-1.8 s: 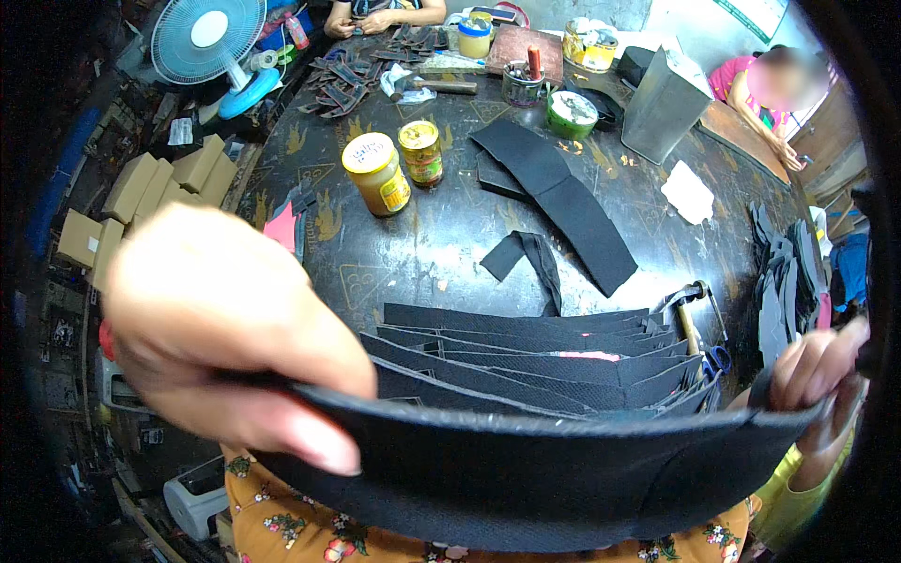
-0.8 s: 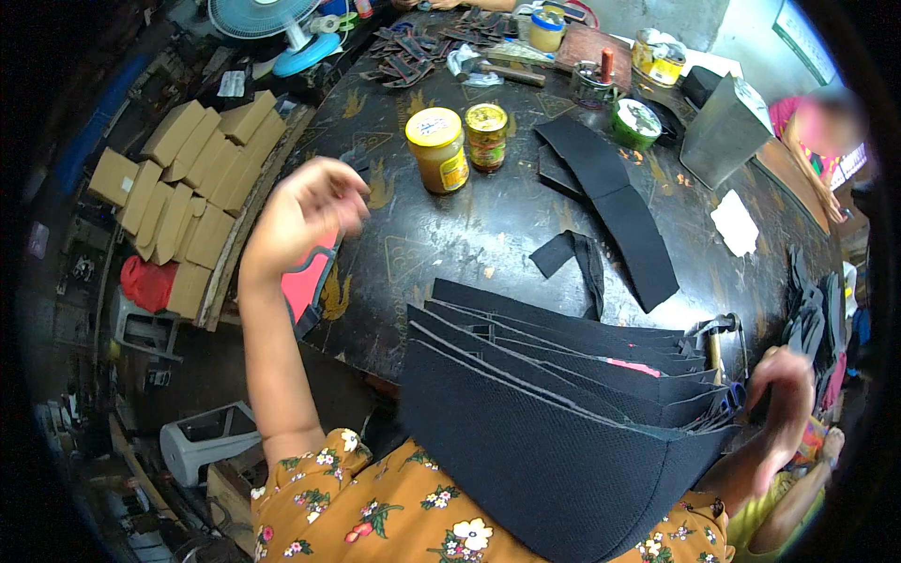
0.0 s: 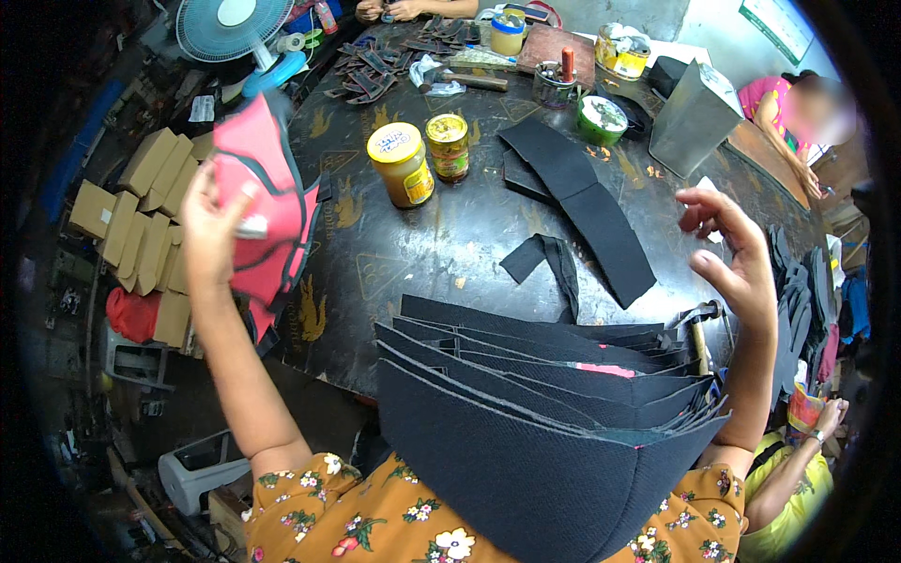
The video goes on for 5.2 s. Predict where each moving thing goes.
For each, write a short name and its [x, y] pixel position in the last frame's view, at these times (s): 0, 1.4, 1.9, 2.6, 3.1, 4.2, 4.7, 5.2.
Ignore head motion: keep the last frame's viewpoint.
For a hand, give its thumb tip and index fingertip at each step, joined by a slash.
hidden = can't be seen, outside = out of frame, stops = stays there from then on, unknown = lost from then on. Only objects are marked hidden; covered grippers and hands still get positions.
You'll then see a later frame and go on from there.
pink shoe upper with black trim: [265, 200] [577, 503] [589, 506] [589, 481] stops
black fabric shoe lining piece: [584, 201] [584, 201] [581, 204] [671, 334] [556, 554] [522, 492] [534, 512] [534, 512]
pink shoe upper with black trim: [268, 310] [268, 310] [268, 310] [268, 310] [268, 310] [268, 310] [294, 253] [621, 142]
left hand: [253, 185]/[232, 155] [482, 521]/[554, 462] [539, 512]/[646, 480] [571, 280]/[614, 203] outside/[436, 505] [364, 315]/[353, 282] [286, 234]/[268, 225] [473, 106]/[547, 22]
right hand: [692, 265]/[686, 192] [676, 488]/[652, 427] [599, 232]/[622, 202] [783, 387]/[770, 350] [736, 554]/[716, 530] [696, 503]/[712, 428] [749, 349]/[727, 271] [696, 307]/[728, 130]

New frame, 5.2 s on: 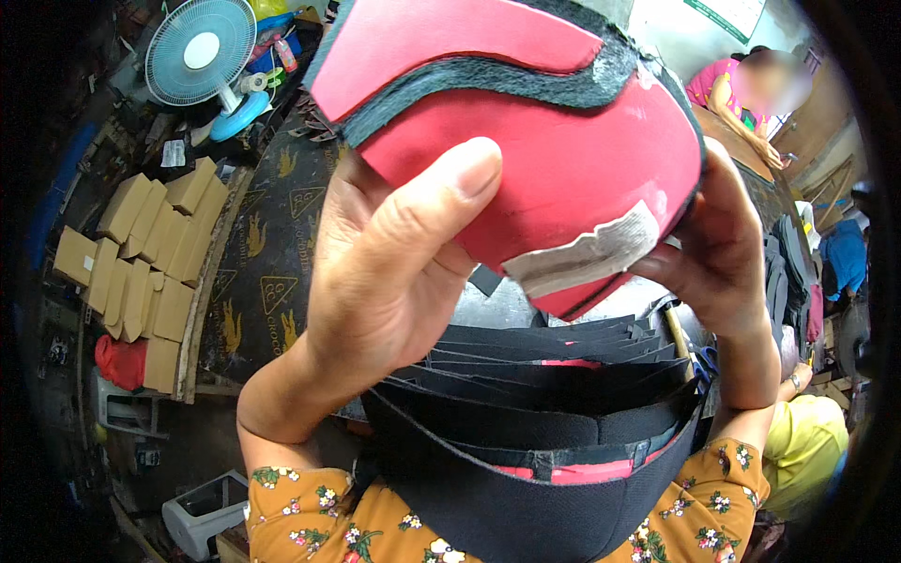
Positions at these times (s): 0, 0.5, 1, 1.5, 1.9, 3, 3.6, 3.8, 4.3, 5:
pink shoe upper with black trim: [521, 155] [561, 508] [554, 450] [561, 437] [560, 390] [617, 393] [619, 422] [619, 415] [658, 400] [606, 383]
stack of black and pink shoe uppers: [542, 401] [542, 401] [542, 401] [542, 401] [527, 359] [559, 381] [560, 400] [554, 406] [569, 387] [538, 386]
black fabric tie strip: [486, 280] [486, 280] [486, 280] [486, 280] [514, 266] [664, 256] [660, 347] [688, 340] [556, 302] [604, 302]
left hand: [396, 149]/[454, 67] [345, 493]/[331, 402] [579, 542]/[630, 513] [617, 504]/[620, 497] [585, 511]/[624, 461] [596, 427]/[631, 355] [599, 388]/[637, 310] [594, 378]/[629, 301] [581, 373]/[627, 266] [580, 352]/[609, 235]
right hand: [639, 286]/[650, 120] [685, 496]/[635, 424] [649, 483]/[614, 385] [671, 457]/[623, 381] [525, 270]/[531, 243] [716, 196]/[683, 141] [797, 286]/[781, 238] [696, 457]/[682, 437] [520, 445]/[496, 427] [523, 448]/[509, 432]

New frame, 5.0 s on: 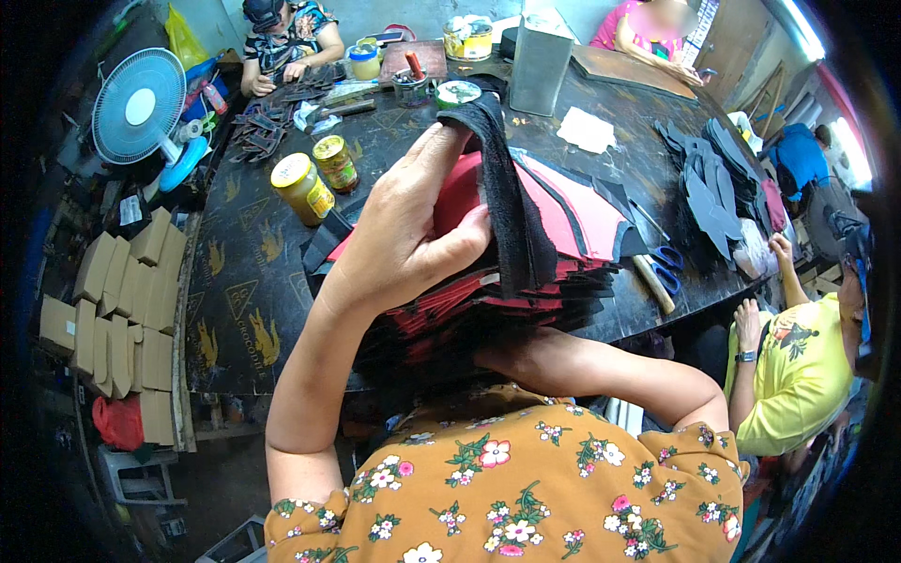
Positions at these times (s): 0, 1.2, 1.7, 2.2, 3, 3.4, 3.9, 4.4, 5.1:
pink shoe upper with black trim: [493, 208] [469, 279] [469, 279] [469, 279] [469, 279] [469, 279] [469, 279] [469, 279] [428, 178]
stack of black and pink shoe uppers: [472, 281] [462, 302] [462, 302] [462, 302] [462, 302] [462, 302] [462, 302] [462, 302] [437, 263]
black fabric tie strip: [514, 197] [533, 240] [558, 257] [576, 210] [572, 187] [558, 204] [553, 210] [553, 206] [505, 168]
left hand: [479, 214]/[472, 116] [495, 213]/[498, 136] [556, 222]/[554, 190] [583, 205]/[589, 199] [578, 173]/[573, 166] [579, 175]/[569, 177] [552, 147]/[544, 161] [543, 135]/[550, 145] [481, 126]/[488, 133]
right hand: [496, 374]/[477, 362] [580, 155]/[580, 205] [543, 153]/[550, 146] [560, 252]/[615, 207] [575, 244]/[587, 197] [595, 239]/[604, 181] [628, 253]/[610, 229] [585, 178]/[570, 178] [553, 192]/[535, 241]

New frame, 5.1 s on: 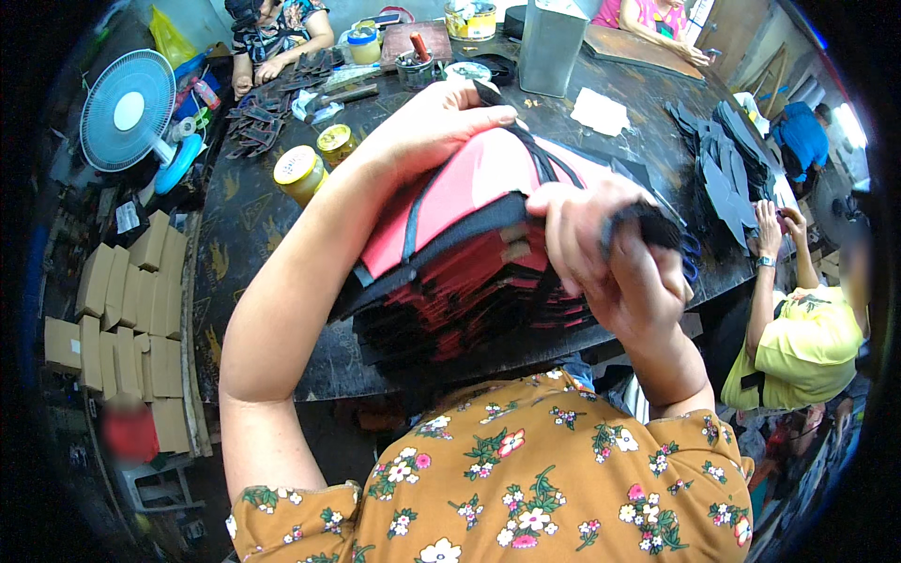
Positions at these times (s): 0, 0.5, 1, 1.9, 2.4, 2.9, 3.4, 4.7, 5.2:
black fabric tie strip: [546, 166] [518, 242] [454, 185] [520, 227] [515, 225] [532, 261] [536, 216] [518, 242] [519, 233]
left hand: [506, 114]/[511, 121] [447, 142]/[454, 147] [445, 161]/[442, 171] [448, 148]/[455, 157] [441, 144]/[449, 154] [432, 137]/[427, 151] [430, 138]/[427, 152] [474, 156]/[481, 167] [469, 155]/[478, 171]
right hand: [617, 207]/[588, 254] [453, 121]/[442, 128] [447, 182]/[443, 181] [499, 173]/[475, 156] [453, 109]/[452, 144] [464, 144]/[473, 180] [492, 190]/[496, 226] [467, 176]/[477, 206] [452, 111]/[449, 119]

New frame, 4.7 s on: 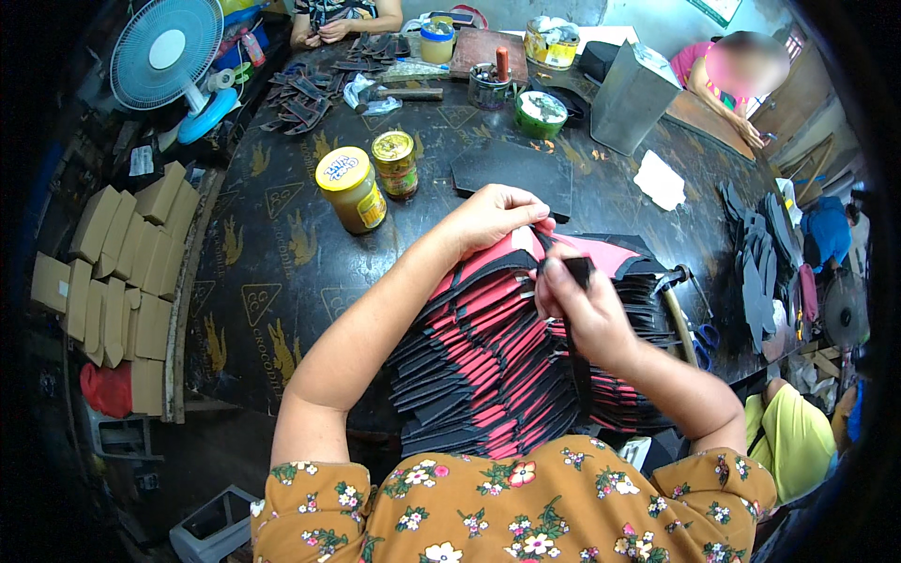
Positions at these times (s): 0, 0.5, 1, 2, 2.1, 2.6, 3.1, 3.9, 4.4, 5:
black fabric tie strip: [574, 324] [569, 305] [566, 301] [564, 302] [564, 302] [565, 301] [563, 303] [559, 299] [556, 302] [541, 301]
left hand: [545, 211]/[547, 223] [539, 208]/[542, 225] [534, 208]/[529, 227] [534, 207]/[525, 224] [535, 207]/[526, 223] [534, 210]/[526, 222] [533, 208]/[527, 222] [495, 196]/[492, 210] [484, 185]/[485, 194] [475, 209]/[496, 236]
right hand: [553, 254]/[549, 284] [536, 156]/[526, 160] [546, 221]/[545, 188] [542, 232]/[540, 224] [544, 234]/[540, 226] [546, 226]/[541, 221] [538, 224]/[535, 217] [562, 248]/[560, 236] [560, 242]/[556, 230] [642, 451]/[639, 437]

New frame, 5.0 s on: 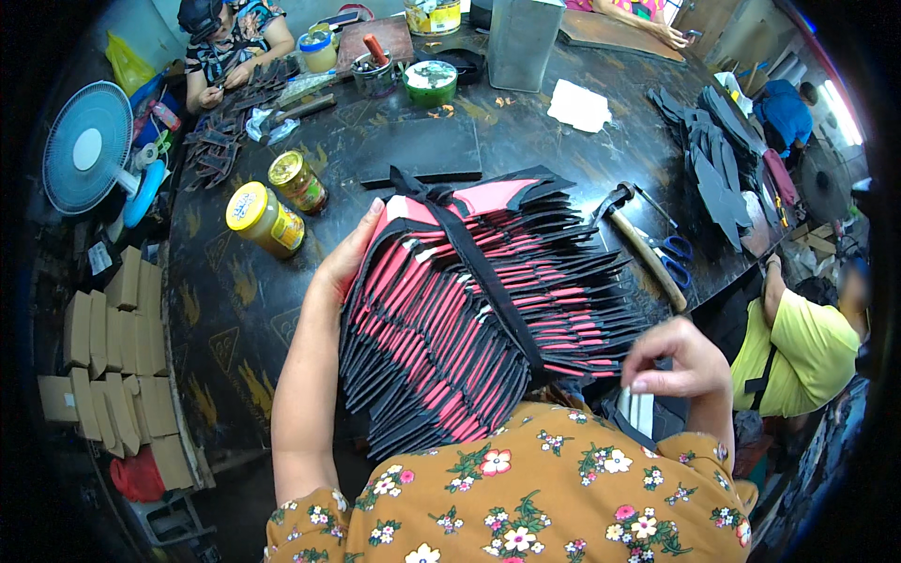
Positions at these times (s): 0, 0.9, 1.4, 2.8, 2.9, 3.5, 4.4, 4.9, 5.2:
stack of black and pink shoe uppers: [472, 310] [480, 163] [495, 313] [466, 266] stops
black fabric tie strip: [476, 265] [195, 250] [477, 290] [465, 240] stops
blue-handled scissors: [670, 255] [670, 255] [670, 255] hidden hidden [673, 271] [300, 356] [275, 365] hidden
thin metal awl tool: [656, 207] [656, 207] [656, 207] [657, 189] [658, 193] [671, 219] [297, 314] [310, 332] [242, 279]
left hand: [377, 198]/[412, 216] [214, 184]/[255, 153] [384, 344]/[324, 270] [395, 351]/[340, 310] [368, 354]/[319, 321] [368, 306]/[343, 282] [297, 342]/[290, 322] [290, 303]/[311, 282] [263, 293]/[264, 278]
right hand: [621, 395]/[616, 379] [524, 291]/[520, 248] [550, 296]/[548, 257] [668, 203]/[671, 201] [665, 218]/[668, 207] [675, 236]/[684, 244] [326, 301]/[299, 290] [333, 334]/[313, 309] [346, 367]/[294, 339]

